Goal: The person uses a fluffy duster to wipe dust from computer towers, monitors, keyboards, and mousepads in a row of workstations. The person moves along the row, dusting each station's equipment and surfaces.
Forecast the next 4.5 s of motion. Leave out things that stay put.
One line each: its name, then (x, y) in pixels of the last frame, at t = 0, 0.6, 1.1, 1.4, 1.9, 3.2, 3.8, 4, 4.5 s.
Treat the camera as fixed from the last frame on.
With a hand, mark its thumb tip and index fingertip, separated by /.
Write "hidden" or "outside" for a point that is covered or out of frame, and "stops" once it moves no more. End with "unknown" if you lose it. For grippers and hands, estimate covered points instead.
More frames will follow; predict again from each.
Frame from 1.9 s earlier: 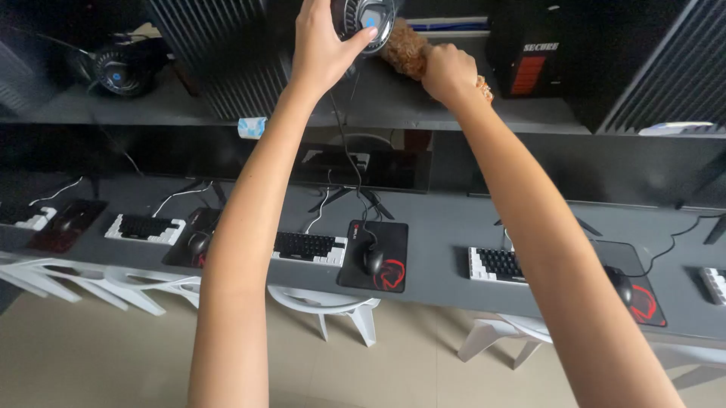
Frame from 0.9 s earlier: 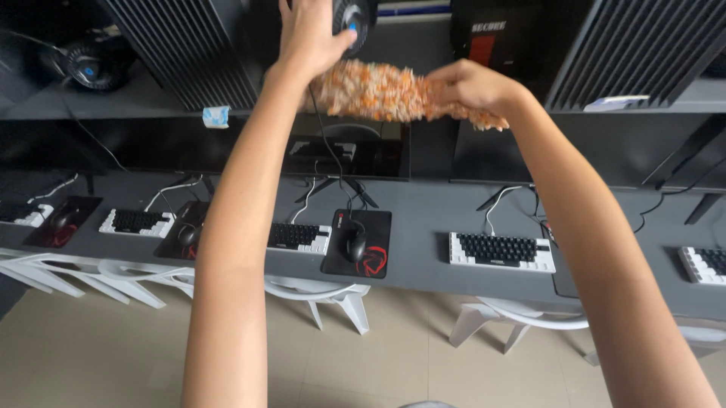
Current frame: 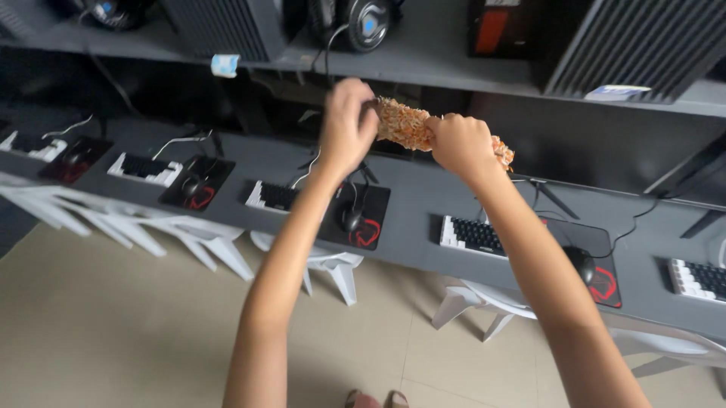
orange fluffy duster: (425, 131) (434, 285) (480, 329) (445, 328) (343, 264) (393, 91) (377, 101) (402, 119) (393, 98)
black gaming headset: (108, 11) (108, 11) (108, 11) (108, 11) (108, 11) (108, 11) (231, 54) (183, 61) (152, 69)
left hand: (372, 114)/(367, 90) (420, 299)/(417, 273) (380, 362)/(378, 334) (368, 366)/(366, 338) (357, 319)/(350, 294) (351, 52)/(320, 15) (339, 51)/(316, 20) (329, 62)/(307, 28) (328, 52)/(303, 17)
right hand: (434, 138)/(431, 128) (449, 301)/(451, 285) (494, 357)/(502, 338) (470, 380)/(478, 355) (392, 309)/(388, 284) (411, 128)/(415, 102) (393, 138)/(398, 115) (416, 148)/(422, 135) (401, 119)/(400, 105)

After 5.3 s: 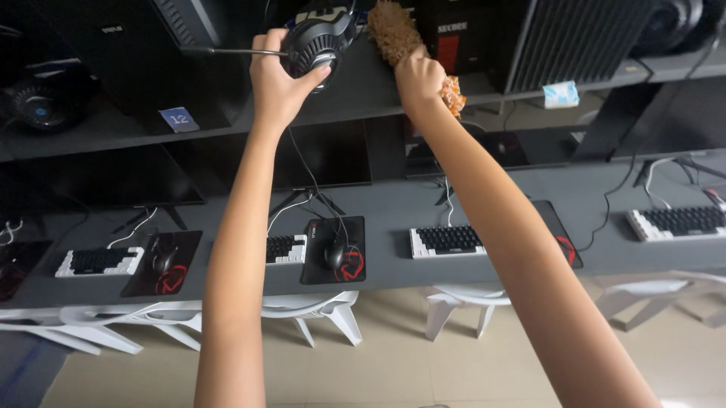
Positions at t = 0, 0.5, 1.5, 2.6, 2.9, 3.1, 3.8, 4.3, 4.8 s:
orange fluffy duster: (406, 51) (393, 75) (381, 78) (363, 83) (353, 115) (355, 153) (394, 195) (438, 300) (459, 363)
black gaming headset: (315, 45) (313, 35) (343, 41) (332, 44) (331, 53) (345, 63) (475, 127) stops
left hand: (327, 69)/(295, 38) (322, 62)/(288, 31) (329, 62)/(300, 33) (307, 59)/(278, 28) (306, 67)/(276, 35) (319, 87)/(297, 53) (329, 154)/(306, 132) (438, 334)/(427, 318) outside/(438, 392)
right hand: (412, 67)/(415, 61) (415, 78)/(410, 73) (395, 69)/(391, 62) (386, 80)/(380, 71) (381, 104)/(372, 98) (378, 137)/(370, 133) (410, 202)/(411, 191) (453, 334)/(446, 320) (466, 394)/(451, 390)

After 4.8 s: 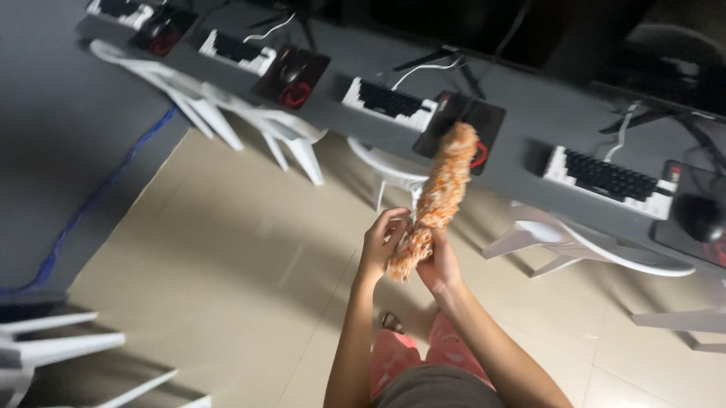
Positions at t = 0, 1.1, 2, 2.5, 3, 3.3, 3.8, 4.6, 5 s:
orange fluffy duster: (437, 204) (354, 191) outside outside outside outside outside outside outside
left hand: (404, 223)/(404, 210) (326, 189)/(333, 180) outside outside outside outside outside outside outside
right hand: (429, 227)/(419, 220) (365, 196)/(350, 199) outside outside outside outside outside outside outside

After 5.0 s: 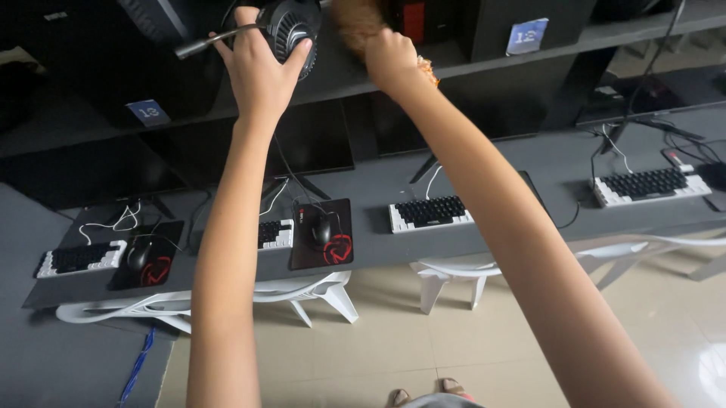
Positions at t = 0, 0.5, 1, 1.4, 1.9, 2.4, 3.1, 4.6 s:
orange fluffy duster: (369, 32) (368, 31) (355, 37) (360, 59) (331, 97) (344, 156) (373, 211) (370, 373)
black gaming headset: (284, 32) (318, 22) (321, 14) (307, 20) (305, 40) (303, 56) (509, 102) (509, 102)
left hand: (305, 42)/(260, 5) (311, 28)/outside (304, 37)/(259, 4) (294, 43)/(249, 5) unknown
right hand: (384, 57)/(385, 50) (387, 48)/(379, 31) (375, 54)/(365, 37) (392, 64)/(370, 42) (377, 99)/(358, 82) (373, 156)/(350, 143) (394, 238)/(387, 217) outside/(387, 366)

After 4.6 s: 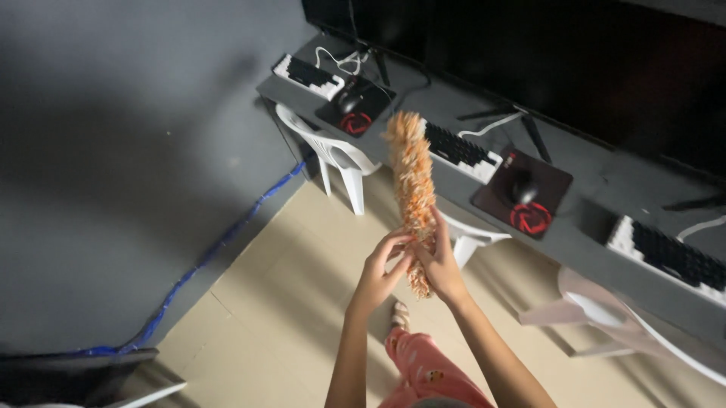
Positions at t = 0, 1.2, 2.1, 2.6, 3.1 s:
orange fluffy duster: (415, 202) (471, 32) outside outside outside
left hand: (410, 256)/(409, 236) (418, 128)/(441, 100) outside outside outside
right hand: (412, 246)/(429, 209) (470, 109)/(477, 75) (505, 33)/(508, 17) (514, 20)/(520, 1) outside

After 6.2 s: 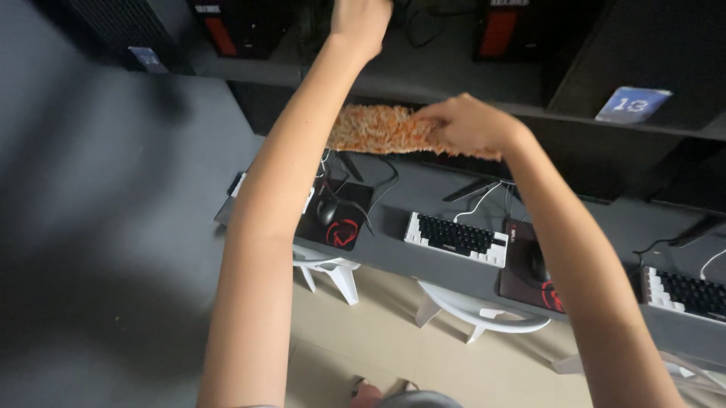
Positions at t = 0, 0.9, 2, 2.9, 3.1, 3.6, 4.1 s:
orange fluffy duster: (403, 130) (417, 185) (388, 116) (180, 77) (209, 75) (219, 76) (248, 183)
left hand: (371, 24)/(376, 16) (377, 184)/(395, 159) (317, 168)/(320, 159) (171, 84)/(171, 72) (200, 82)/(207, 80) (209, 87)/(206, 70) (263, 225)/(247, 212)
right hand: (429, 136)/(411, 115) (448, 181)/(449, 184) (449, 127)/(434, 96) (214, 158)/(191, 118) (210, 139)/(195, 113) (214, 134)/(219, 130) (272, 238)/(274, 231)

